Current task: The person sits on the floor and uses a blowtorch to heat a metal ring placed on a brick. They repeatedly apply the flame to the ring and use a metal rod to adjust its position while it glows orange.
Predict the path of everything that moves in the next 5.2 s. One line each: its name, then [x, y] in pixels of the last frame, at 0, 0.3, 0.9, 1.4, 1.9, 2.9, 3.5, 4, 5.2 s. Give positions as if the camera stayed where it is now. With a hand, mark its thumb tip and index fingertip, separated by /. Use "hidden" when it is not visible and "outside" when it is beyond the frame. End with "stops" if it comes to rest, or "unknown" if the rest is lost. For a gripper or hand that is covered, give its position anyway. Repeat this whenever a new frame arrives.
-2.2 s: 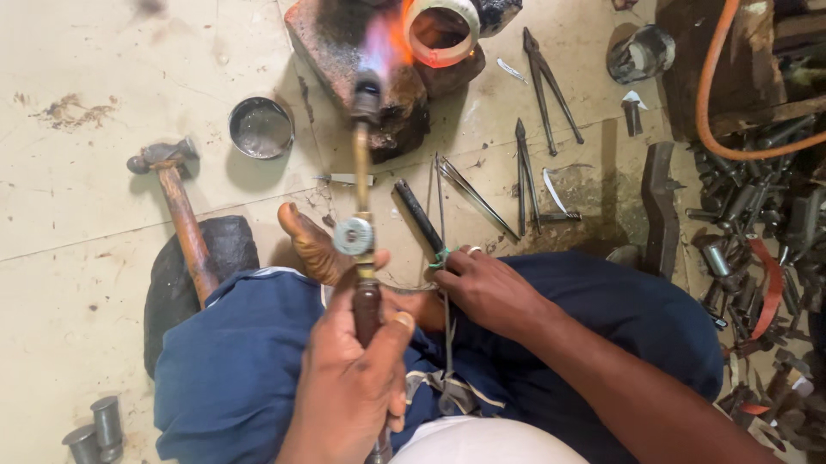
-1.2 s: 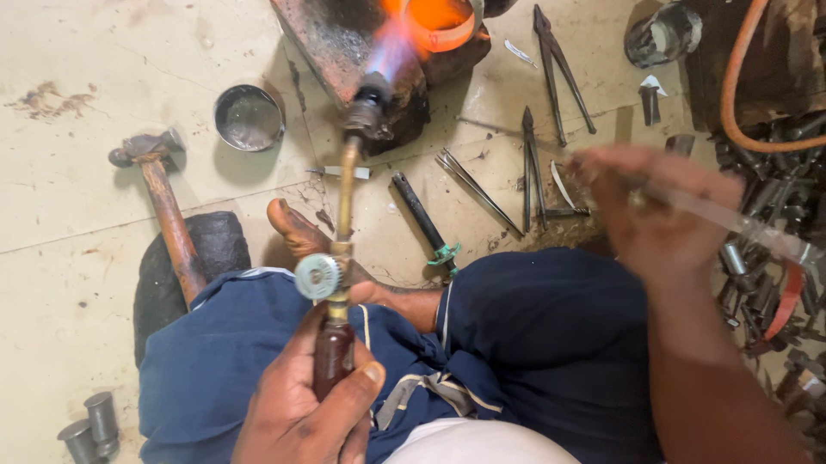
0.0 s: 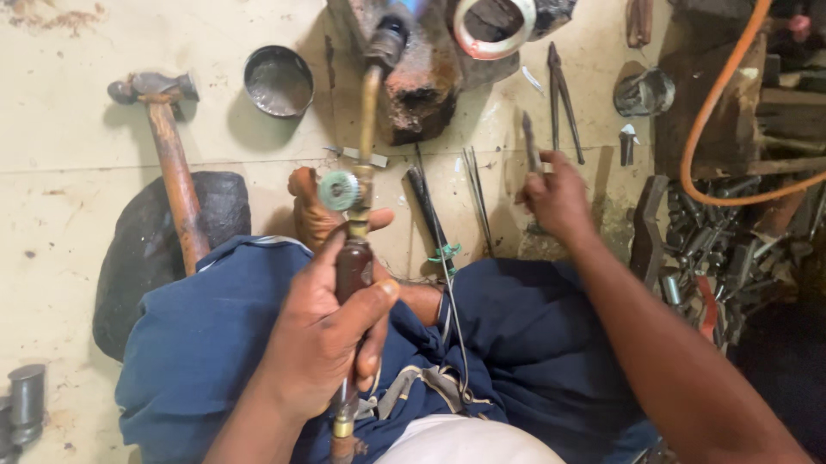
brass blowtorch with brown handle: [359, 217] [324, 204] [302, 179] [301, 179] [302, 179] [303, 178] [303, 177] [313, 190] [406, 197]
long thin metal rod: [447, 273] [447, 273] [447, 273] [447, 273] [447, 273] [447, 273] [447, 273] [447, 273] [490, 264]
short metal tongs: [533, 157] [555, 146] [532, 98] [535, 89] [543, 86] [538, 84] [535, 81] [532, 118] [501, 187]
wide metal ring: [494, 22] [494, 22] [494, 22] [497, 36] [498, 36] [497, 38] [494, 38] [493, 26] [493, 26]
left hand: [390, 298]/[387, 229] [368, 265]/[365, 192] [344, 247]/[341, 176] [341, 246]/[338, 177] [343, 244]/[339, 178] [345, 247]/[340, 178] [344, 244]/[338, 178] [369, 254]/[362, 191] [426, 271]/[423, 218]
right hand: [529, 173]/[535, 153] [562, 168]/[552, 152] [553, 111]/[546, 89] [561, 100]/[552, 80] [564, 99]/[554, 76] [566, 93]/[557, 73] [550, 93]/[550, 75] [562, 137]/[557, 115] [468, 273]/[470, 231]

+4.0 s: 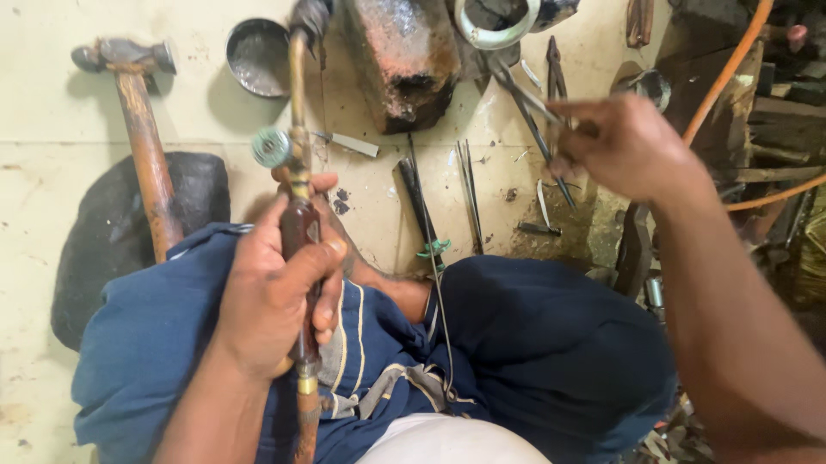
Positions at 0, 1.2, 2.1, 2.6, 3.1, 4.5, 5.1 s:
brass blowtorch with brown handle: [299, 178] [398, 190] [391, 189] [394, 189] [406, 197] [401, 204] [394, 211]
long thin metal rod: [435, 268] [480, 261] [679, 145] [669, 128] stops
short metal tongs: [529, 113] [492, 183] stops
left hand: [356, 248]/[351, 181] [416, 268]/[414, 212] [401, 267]/[404, 215] [406, 266]/[409, 214] [422, 274]/[421, 217] [416, 279]/[420, 224] [409, 294]/[407, 234]
right hand: [558, 135]/[554, 112] [456, 269]/[460, 227] [620, 134]/[618, 129] [618, 117]/[612, 107] [609, 119]/[607, 111] [610, 112]/[607, 106] [617, 113]/[610, 106]

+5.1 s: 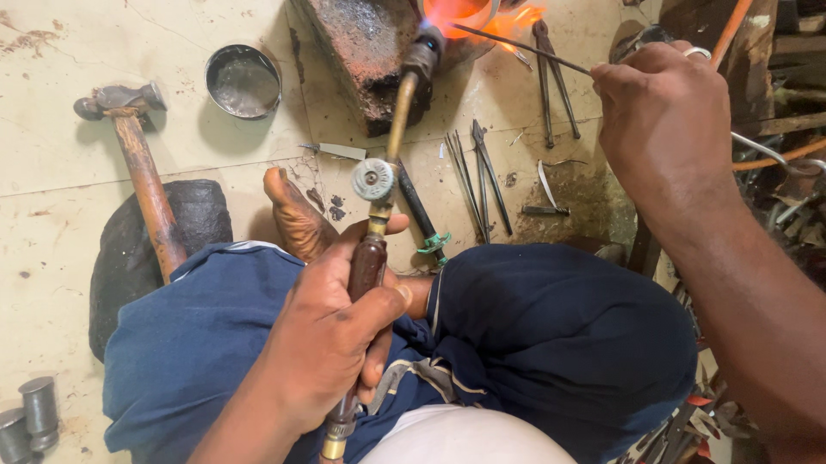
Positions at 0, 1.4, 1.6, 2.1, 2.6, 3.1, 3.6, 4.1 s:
brass blowtorch with brown handle: [379, 213] [388, 221] [385, 222] [382, 221] [369, 218] [375, 228] [379, 231] [329, 226]
left hand: [399, 293]/[399, 233] [410, 300]/[410, 247] [409, 298]/[408, 246] [407, 299]/[407, 246] [398, 299]/[397, 241] [400, 310]/[398, 252] [404, 312]/[401, 253] [372, 312]/[368, 241]

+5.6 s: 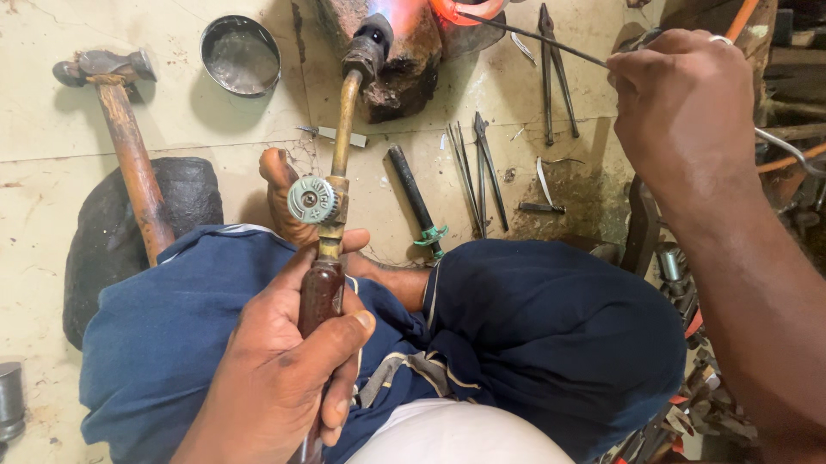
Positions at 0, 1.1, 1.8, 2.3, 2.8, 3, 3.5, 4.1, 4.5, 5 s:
brass blowtorch with brown handle: [332, 229] [365, 287] [376, 265] [384, 254] [384, 250] [386, 248] [382, 247] [391, 253] stops
left hand: [371, 322]/[366, 257] [390, 381]/[383, 296] [394, 366]/[394, 288] [403, 352]/[400, 278] [405, 347]/[402, 266] [405, 345]/[402, 265] [405, 340]/[400, 260] [406, 348]/[404, 274] [413, 343]/[413, 292] [415, 340]/[416, 284]

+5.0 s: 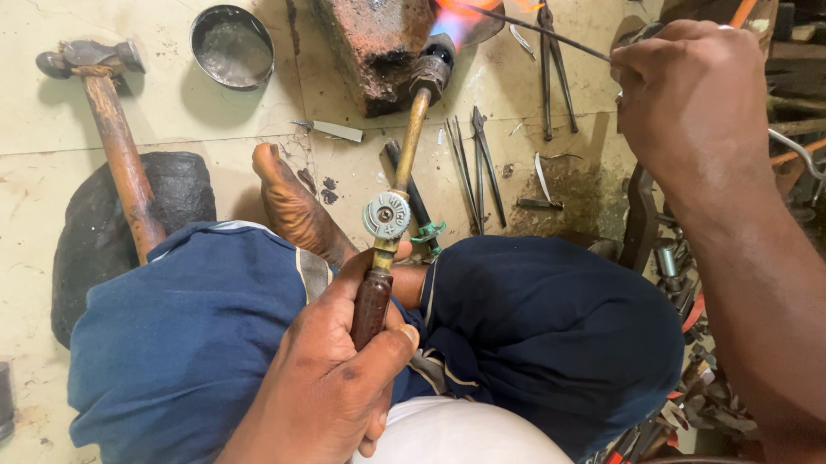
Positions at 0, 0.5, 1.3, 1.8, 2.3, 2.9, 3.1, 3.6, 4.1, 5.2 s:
brass blowtorch with brown handle: [386, 245] [388, 243] [389, 242] [390, 242] [387, 242] [384, 241] [383, 241] [374, 243] [279, 239] [287, 269]
long thin metal rod: [656, 80] [652, 77] [659, 77] [660, 76] [661, 71] [662, 69] [660, 71] [662, 66] [663, 67] [503, 226]
left hand: [412, 338]/[413, 281] [409, 339]/[411, 285] [412, 336]/[413, 292] [412, 336]/[414, 287] [412, 337]/[411, 291] [409, 336]/[411, 292] [410, 338]/[412, 291] [393, 340]/[389, 264] [330, 342]/[323, 244] [338, 363]/[332, 258]
right hand: [630, 63]/[623, 61] [630, 62]/[620, 58] [638, 62]/[627, 62] [632, 63]/[627, 58] [638, 55]/[627, 51] [645, 56]/[628, 53] [640, 49]/[629, 53] [633, 50]/[631, 51] [642, 47]/[631, 48] [484, 234]/[495, 190]

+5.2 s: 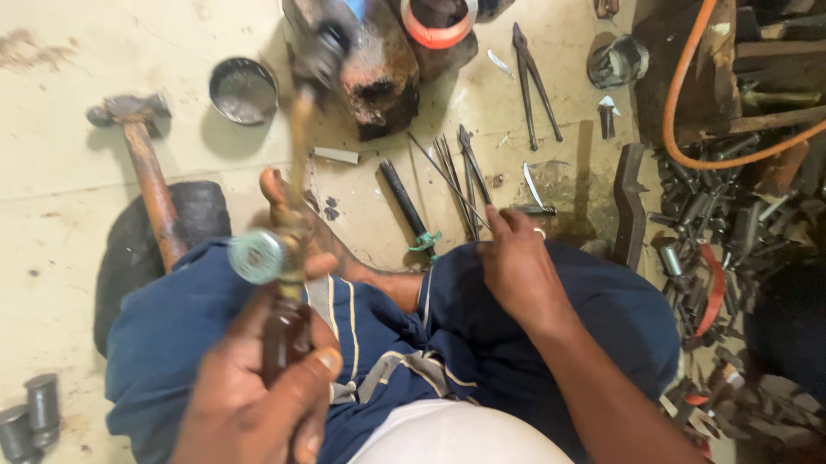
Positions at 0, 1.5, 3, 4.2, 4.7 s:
brass blowtorch with brown handle: [290, 273] [140, 313] [168, 288] [299, 216] [243, 201]
short metal tongs: [472, 170] [474, 179] [514, 71] [505, 78] [449, 52]
wide metal ring: [439, 13] [439, 13] [439, 13] [439, 13] [398, 44]
left hand: [338, 356]/[331, 262] [189, 337]/[185, 290] [222, 355]/[208, 281] [325, 279]/[323, 223] [288, 253]/[287, 199]
right hand: [481, 241]/[487, 199] [470, 198]/[484, 188] [507, 74]/[510, 58] [529, 124]/[524, 114] [477, 74]/[485, 61]

